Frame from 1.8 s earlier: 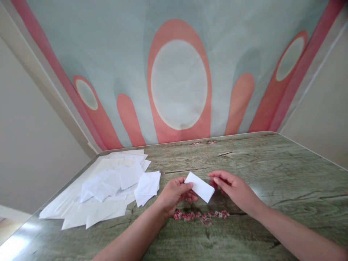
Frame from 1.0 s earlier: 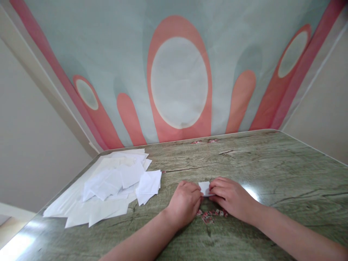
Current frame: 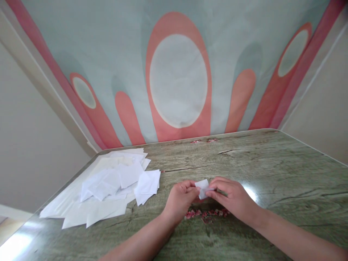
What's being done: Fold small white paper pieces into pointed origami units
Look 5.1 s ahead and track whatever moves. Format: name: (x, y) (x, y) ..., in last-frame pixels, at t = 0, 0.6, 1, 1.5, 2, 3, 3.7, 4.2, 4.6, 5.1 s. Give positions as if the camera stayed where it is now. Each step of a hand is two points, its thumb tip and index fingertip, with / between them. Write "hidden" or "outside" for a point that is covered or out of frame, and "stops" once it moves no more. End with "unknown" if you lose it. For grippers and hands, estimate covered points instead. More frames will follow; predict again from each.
small folded white paper: (202, 188) (207, 191) (207, 193) (208, 195) (205, 188) (205, 185) (204, 181) (204, 181) (204, 182) (197, 179)
left hand: (203, 190)/(203, 190) (204, 194)/(211, 191) (206, 193)/(209, 194) (204, 190)/(207, 198) (204, 189)/(201, 194) (204, 186)/(199, 192) (205, 190)/(202, 185) (201, 186)/(200, 186) (200, 183)/(201, 186) (196, 180)/(193, 185)
right hand: (208, 192)/(209, 196) (208, 190)/(215, 197) (207, 190)/(218, 199) (208, 189)/(211, 193) (206, 189)/(207, 191) (210, 182)/(210, 185) (209, 183)/(211, 190) (210, 183)/(210, 190) (209, 184)/(211, 191) (210, 181)/(208, 179)

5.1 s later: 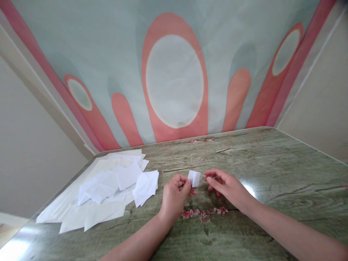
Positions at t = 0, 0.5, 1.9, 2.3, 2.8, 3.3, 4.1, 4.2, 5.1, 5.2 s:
small folded white paper: (194, 178) (202, 179) (200, 183) (205, 187) (203, 183) (200, 180) stops
left hand: (193, 180)/(191, 185) (195, 180)/(192, 183) (194, 182)/(192, 185) (195, 186)/(195, 189) (194, 184)/(193, 186) (194, 180)/(192, 181) (198, 183)/(200, 183) (199, 183)/(200, 184) (193, 186)/(192, 176) (193, 185)/(192, 180)
right hand: (207, 180)/(206, 179) (208, 181)/(207, 186) (210, 187)/(199, 180) (210, 187)/(199, 179) (208, 190)/(205, 185) (206, 192)/(199, 185) (210, 191)/(201, 189) (209, 188)/(203, 180) (208, 182)/(211, 186) (208, 182)/(212, 186)

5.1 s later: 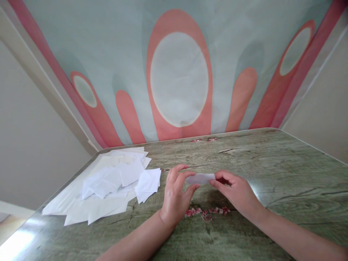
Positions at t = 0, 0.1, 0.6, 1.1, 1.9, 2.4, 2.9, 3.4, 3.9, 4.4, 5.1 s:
left hand: (196, 184)/(194, 175) (196, 184)/(195, 178) (192, 181)/(192, 178) (193, 184)/(193, 178) (190, 188)/(200, 186) (194, 186)/(200, 184) (199, 187)/(197, 188) (199, 181)/(192, 186) (197, 179)/(189, 185) (204, 185)/(197, 176) (201, 183)/(199, 184)
right hand: (211, 181)/(214, 185) (211, 181)/(215, 185) (212, 179)/(215, 184) (210, 184)/(211, 187) (217, 183)/(211, 183) (215, 184)/(210, 185) (210, 188)/(210, 188) (212, 179)/(211, 183) (211, 180)/(213, 183) (210, 181)/(216, 184) (209, 182)/(208, 183)

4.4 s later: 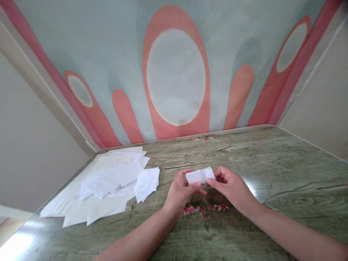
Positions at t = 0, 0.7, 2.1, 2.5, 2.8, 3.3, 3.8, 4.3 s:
left hand: (202, 183)/(195, 174) (200, 182)/(197, 182) (201, 184)/(199, 188) (204, 184)/(198, 187) (205, 184)/(201, 184) (204, 184)/(203, 186) (204, 183)/(202, 188) (205, 190)/(207, 191)
right hand: (208, 179)/(214, 182) (207, 180)/(207, 181) (207, 180)/(209, 183) (206, 184)/(207, 187) (205, 184)/(209, 186) (205, 183)/(205, 185) (204, 184)/(205, 188) (204, 186)/(209, 192)

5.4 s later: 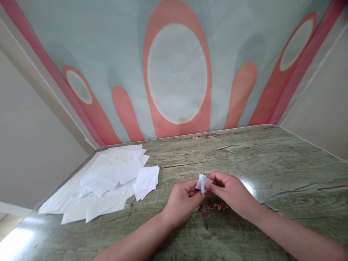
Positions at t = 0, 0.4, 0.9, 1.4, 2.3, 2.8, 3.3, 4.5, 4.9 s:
small folded white paper: (203, 183) (202, 181) (202, 183) (204, 187) (203, 187) (200, 179) (203, 182) (206, 188) (204, 191)
left hand: (208, 194)/(212, 187) (208, 189)/(209, 187) (206, 185)/(208, 189) (209, 191)/(211, 192) (205, 189)/(206, 194) (202, 184)/(199, 187) (200, 181)/(201, 183) (207, 191)/(206, 193) (207, 188)/(204, 193)
right hand: (206, 186)/(207, 189) (206, 186)/(208, 191) (205, 183)/(207, 187) (205, 183)/(204, 181) (205, 182)/(205, 185) (206, 181)/(207, 185) (203, 187)/(205, 188) (207, 180)/(206, 183) (206, 181)/(206, 187)

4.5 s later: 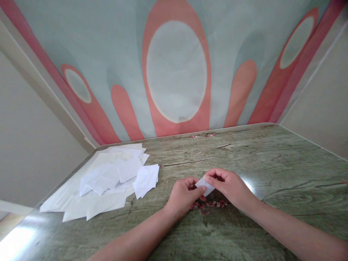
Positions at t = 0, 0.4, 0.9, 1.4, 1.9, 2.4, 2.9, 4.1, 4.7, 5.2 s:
small folded white paper: (205, 186) (203, 188) (198, 182) (204, 193) (205, 185) (204, 182) (205, 184) (205, 183) (198, 178) (199, 179)
left hand: (207, 189)/(205, 191) (206, 185)/(203, 191) (201, 180)/(198, 186) (203, 187)/(201, 194) (203, 186)/(201, 193) (200, 183)/(198, 191) (207, 192)/(201, 198) (208, 186)/(205, 190) (200, 180)/(198, 184) (203, 186)/(204, 190)
right hand: (206, 178)/(205, 181) (205, 179)/(205, 185) (204, 181)/(203, 187) (204, 185)/(206, 189) (205, 185)/(211, 191) (207, 180)/(210, 185) (207, 178)/(205, 179) (208, 177)/(207, 182) (208, 184)/(203, 182) (208, 184)/(206, 184)

